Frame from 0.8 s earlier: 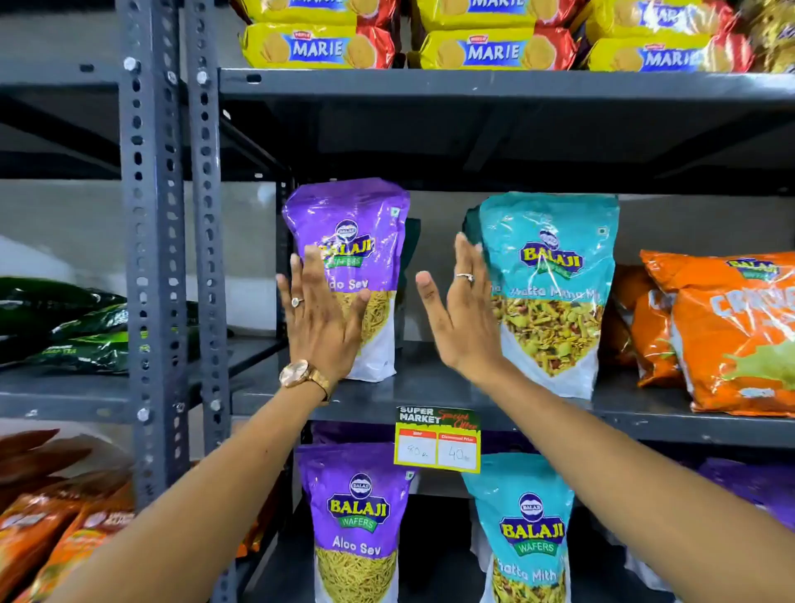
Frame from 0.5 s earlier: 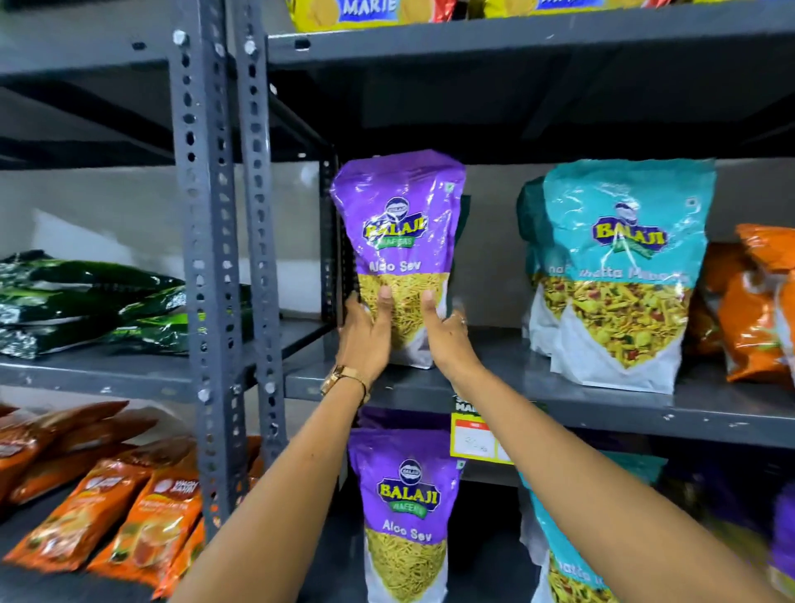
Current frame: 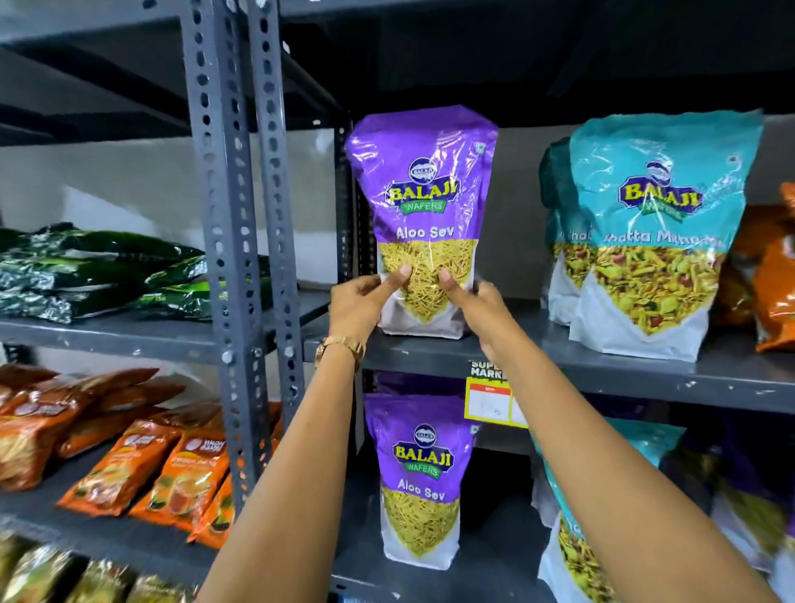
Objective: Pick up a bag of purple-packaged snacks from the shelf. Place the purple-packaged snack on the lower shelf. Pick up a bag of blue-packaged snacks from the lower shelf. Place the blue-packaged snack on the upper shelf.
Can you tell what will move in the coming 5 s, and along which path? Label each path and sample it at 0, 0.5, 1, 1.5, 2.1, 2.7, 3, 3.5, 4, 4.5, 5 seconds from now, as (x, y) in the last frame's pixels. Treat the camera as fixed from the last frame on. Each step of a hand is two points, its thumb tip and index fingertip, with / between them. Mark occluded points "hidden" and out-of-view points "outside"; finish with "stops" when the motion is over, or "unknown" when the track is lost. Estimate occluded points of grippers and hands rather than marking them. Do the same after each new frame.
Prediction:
purple Balaji Aloo Sev bag: (424, 224) (590, 238) outside (788, 563) (758, 535) stops
teal Balaji Khatta Mitha Mix bag: (590, 516) (590, 516) (590, 516) (590, 516) (590, 516) (583, 498) (574, 517) (648, 560) (562, 263) (421, 226) (409, 226)
left hand: (412, 268)/(406, 285) (567, 355)/(519, 327) outside/(754, 562) outside/(724, 588) outside/(679, 568) (605, 594)/(548, 541) outside/(529, 558) outside/(563, 599) (546, 399)/(493, 316) (411, 305)/(394, 276) (400, 293)/(376, 270)
right hand: (434, 265)/(442, 286) (625, 364)/(606, 328) outside outside outside (601, 557)/(613, 533) (592, 595)/(602, 558) outside (592, 361)/(623, 339) (433, 276)/(457, 268) (426, 299)/(449, 272)

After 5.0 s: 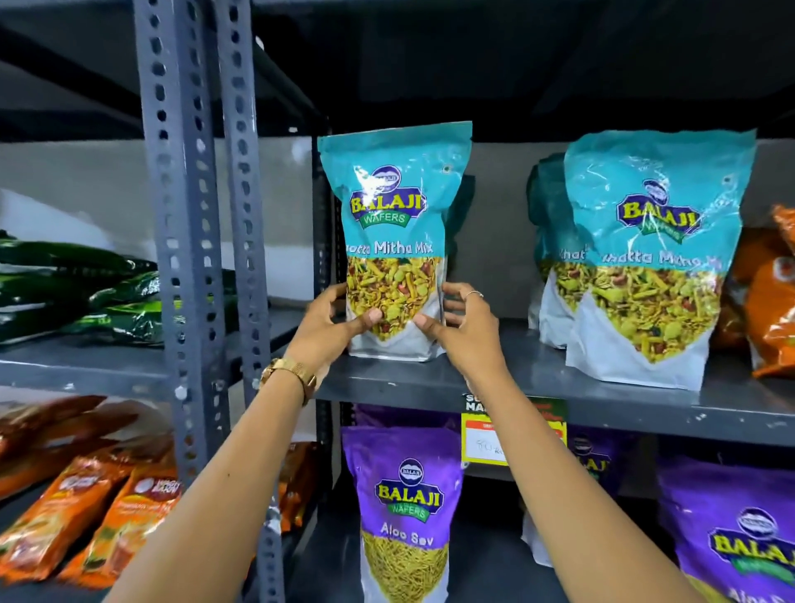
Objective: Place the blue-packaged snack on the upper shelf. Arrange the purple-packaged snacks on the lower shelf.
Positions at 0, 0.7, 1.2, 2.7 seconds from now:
purple Balaji Aloo Sev bag: (749, 559) (749, 559) (749, 559) (602, 543)
left hand: (385, 316)/(359, 289) (390, 325)/(339, 292) (680, 600)/(621, 525) outside/(570, 587)
right hand: (414, 322)/(438, 292) (493, 325)/(492, 302) (758, 574)/(744, 551) outside

